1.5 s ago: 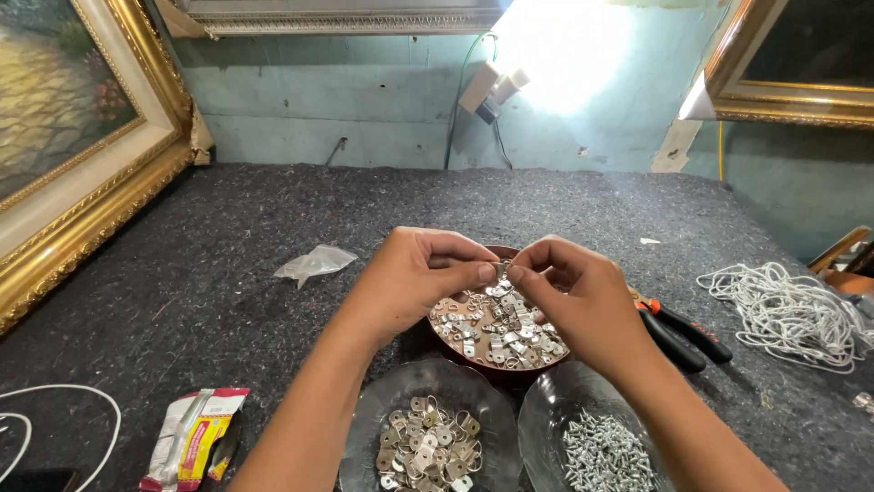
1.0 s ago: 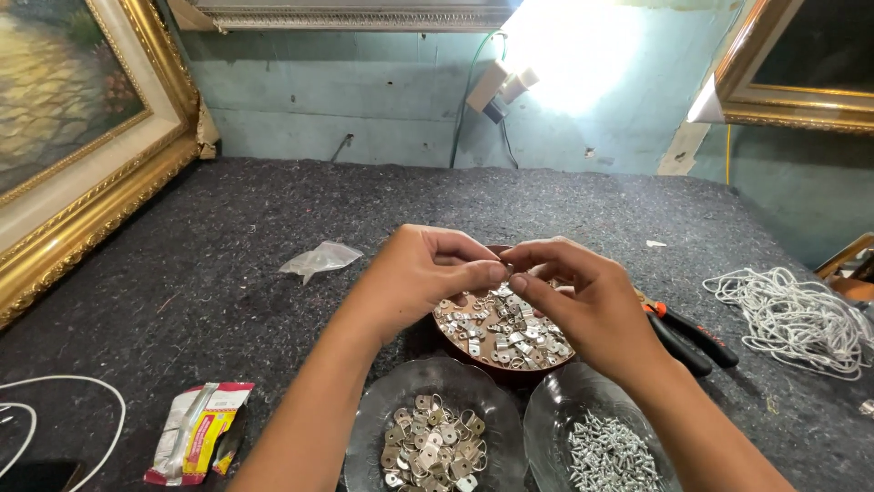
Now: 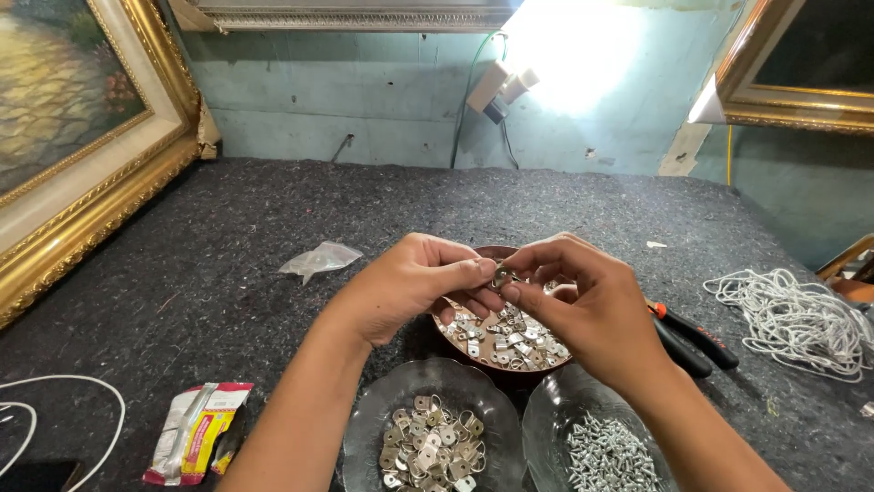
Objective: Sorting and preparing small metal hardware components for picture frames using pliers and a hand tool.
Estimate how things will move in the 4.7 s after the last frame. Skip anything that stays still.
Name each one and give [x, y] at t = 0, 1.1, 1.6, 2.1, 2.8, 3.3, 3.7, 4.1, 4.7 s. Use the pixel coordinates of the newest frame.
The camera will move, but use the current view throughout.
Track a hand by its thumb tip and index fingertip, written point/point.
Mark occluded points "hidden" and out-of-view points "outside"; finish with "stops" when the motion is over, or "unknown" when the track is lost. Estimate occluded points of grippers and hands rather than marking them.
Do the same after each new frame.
small metal D-ring hanger: [501, 273] [516, 270] [516, 260] [519, 256] [518, 257] [506, 256] [514, 260] [517, 252] [475, 256]
left hand: [497, 266]/[500, 289] [511, 275]/[514, 265] [506, 264]/[507, 252] [517, 270]/[513, 257] [516, 267]/[512, 252] [499, 265]/[499, 241] [501, 268]/[467, 232] [510, 262]/[504, 260] [474, 255]/[470, 259]
right hand: [504, 293]/[510, 268] [516, 278]/[523, 278] [520, 263]/[522, 256] [520, 259]/[520, 257] [520, 262]/[524, 256] [511, 268]/[511, 255] [515, 266]/[515, 272] [520, 259]/[518, 265] [680, 300]/[690, 314]

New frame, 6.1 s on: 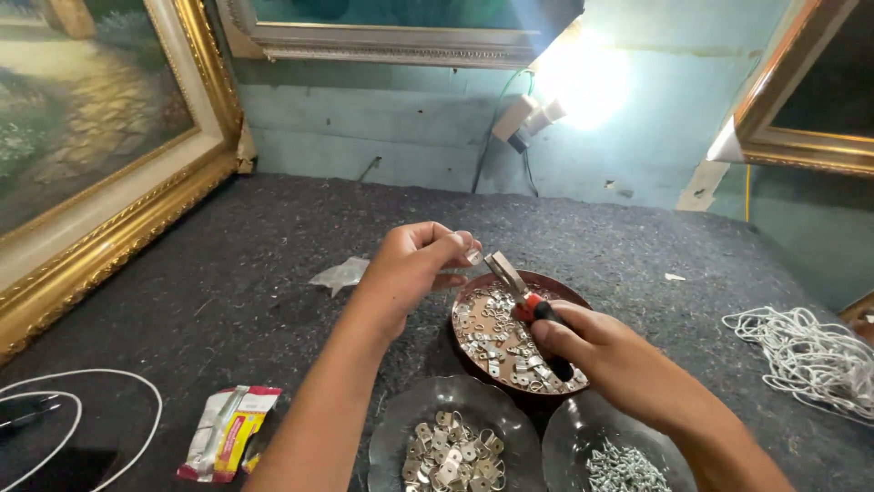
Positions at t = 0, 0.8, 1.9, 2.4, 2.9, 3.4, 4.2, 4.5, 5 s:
black and orange pliers: [531, 306] [515, 311] [512, 311] [514, 310] [513, 311] [522, 312] [667, 327] [675, 336] [704, 366]
small metal D-ring hanger: [477, 256] [474, 259] [473, 260] [470, 263] [469, 263] [473, 268] [548, 307] [555, 306] [551, 319]
left hand: [472, 238]/[468, 257] [473, 242]/[466, 259] [473, 244]/[463, 262] [470, 248]/[460, 261] [469, 247]/[463, 260] [474, 252]/[466, 262] [543, 299]/[546, 307] [554, 304]/[555, 312] [546, 313]/[552, 321]
right hand: [533, 321]/[510, 325] [513, 327]/[515, 354] [510, 329]/[516, 360] [512, 325]/[518, 356] [510, 327]/[506, 352] [517, 329]/[546, 363] [658, 343]/[670, 352] [595, 308]/[581, 320] [559, 335]/[558, 336]

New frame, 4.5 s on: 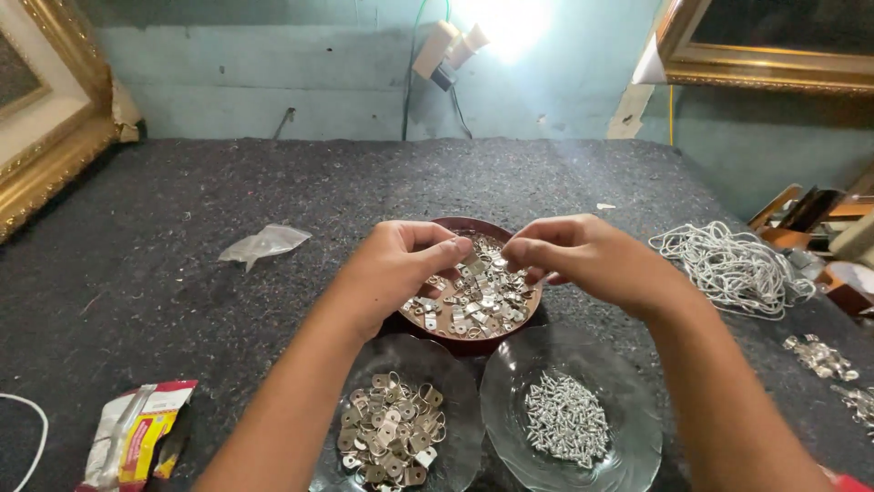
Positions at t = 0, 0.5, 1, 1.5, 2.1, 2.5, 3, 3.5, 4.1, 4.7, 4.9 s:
black and orange pliers: [608, 264] [646, 281] stops
small metal hanger plate: hidden hidden hidden hidden hidden [450, 276] [432, 247] [424, 244] [414, 233] [479, 227] [507, 218]
left hand: [467, 247]/[472, 256] [459, 259]/[469, 266] [375, 323]/[376, 321] [368, 340]/[376, 334] [430, 286]/[435, 273] [435, 284]/[443, 279] [416, 265]/[423, 271] [408, 256]/[415, 261] [392, 246]/[406, 256] [466, 237]/[457, 262] [496, 238]/[459, 243]
right hand: [510, 247]/[502, 261] [475, 281]/[475, 281] [458, 277]/[460, 281] [455, 284]/[462, 292] [462, 327]/[451, 306] [462, 278]/[464, 277] [470, 272]/[470, 269] [444, 285]/[460, 277] [434, 273]/[456, 265] [546, 222]/[540, 206] [570, 221]/[554, 205]

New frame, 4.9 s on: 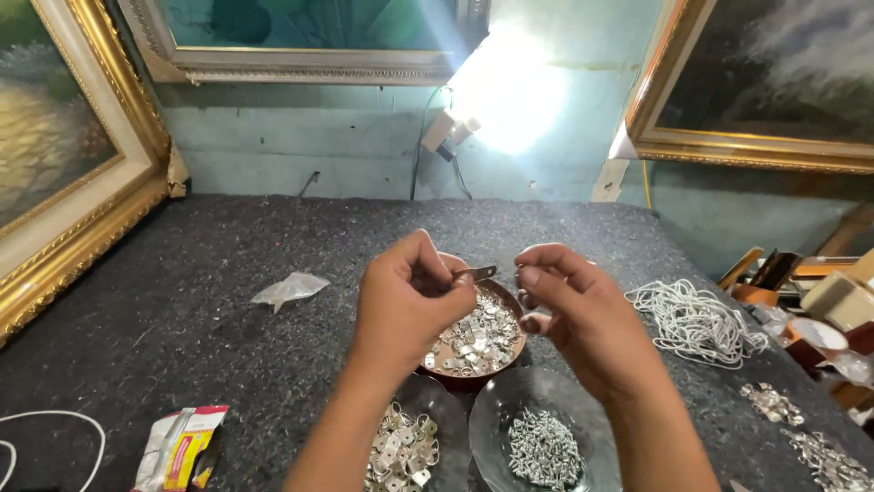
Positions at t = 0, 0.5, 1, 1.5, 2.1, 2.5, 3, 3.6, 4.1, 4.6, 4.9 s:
small metal hanger plate: [477, 273] [476, 272] [485, 273] [481, 272] [500, 327] [473, 273] [477, 264] [468, 274] stops
left hand: [469, 286]/[444, 289] [459, 274]/[460, 271] [470, 276]/[466, 277] [473, 273]/[467, 269] [492, 333]/[466, 303] [466, 288]/[441, 260] [481, 290]/[467, 252] [474, 295]/[472, 268] [468, 285]/[465, 273] [471, 295]/[468, 267] [462, 286]/[459, 265]
right hand: [520, 276]/[514, 264] [491, 276]/[483, 265] [486, 283]/[480, 274] [493, 276]/[487, 266] [507, 318]/[501, 318] [479, 284]/[485, 278] [485, 272]/[484, 267] [472, 281]/[471, 278] [472, 283]/[471, 281] stops

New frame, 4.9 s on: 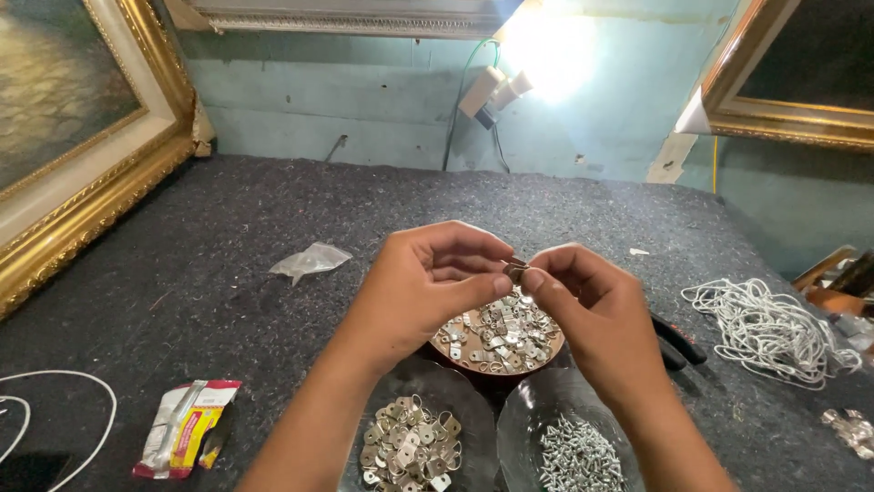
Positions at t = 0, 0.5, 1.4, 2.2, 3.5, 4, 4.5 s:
small metal hanger plate: [516, 269] [511, 270] [511, 298] [519, 261] [535, 262] [532, 267] [529, 271]
left hand: [515, 287]/[510, 259] [505, 277]/[505, 258] [515, 270]/[480, 250] [507, 263]/[476, 236] [524, 269]/[529, 262] [528, 294]/[554, 291] [525, 273]/[526, 271]
right hand: [528, 274]/[525, 283] [521, 280]/[516, 272] [509, 304]/[516, 297] [526, 265]/[531, 269] [543, 259]/[541, 265] [535, 269]/[536, 295] [537, 264]/[528, 271]

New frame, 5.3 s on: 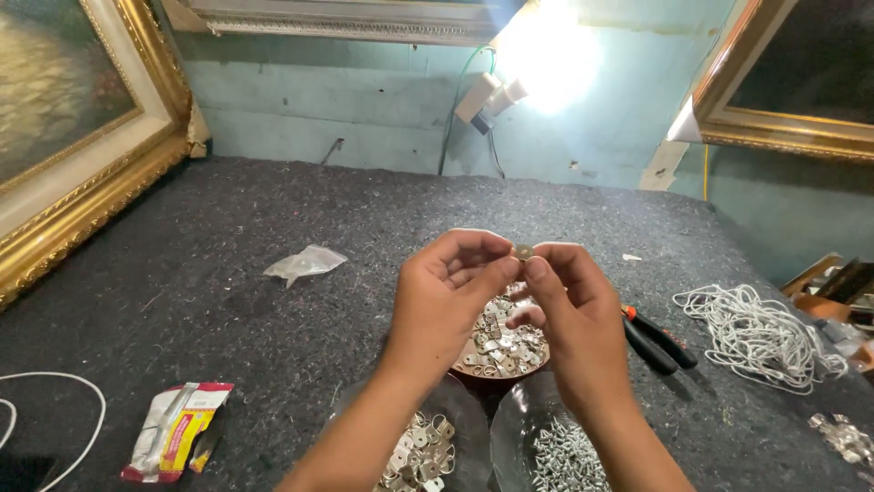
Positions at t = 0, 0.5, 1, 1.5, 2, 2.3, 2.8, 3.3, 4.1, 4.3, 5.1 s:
black and orange pliers: [651, 335] [651, 335] [651, 335] [651, 335] [651, 335] [651, 335] [651, 335] [651, 335] [642, 315] [638, 269] [436, 289]
small metal hanger plate: [523, 253] [523, 256] [529, 260] [531, 258] [529, 262] [524, 263] [526, 260] [492, 251] [445, 239] [438, 236] [403, 226]
left hand: [515, 266]/[507, 250] [519, 268]/[519, 251] [525, 269]/[529, 257] [525, 267]/[529, 255] [522, 270]/[522, 266] [521, 270]/[523, 269] [529, 272]/[523, 260] [460, 254]/[473, 236] [442, 246]/[440, 248] [436, 237]/[425, 250] [393, 211]/[400, 216]
right hand: [532, 264]/[525, 266] [530, 266]/[521, 261] [537, 264]/[533, 278] [544, 260]/[534, 280] [537, 266]/[531, 283] [535, 268]/[527, 283] [535, 262]/[528, 274] [701, 245]/[674, 255] [634, 325]/[634, 348] [622, 267]/[623, 294] [456, 304]/[448, 321]

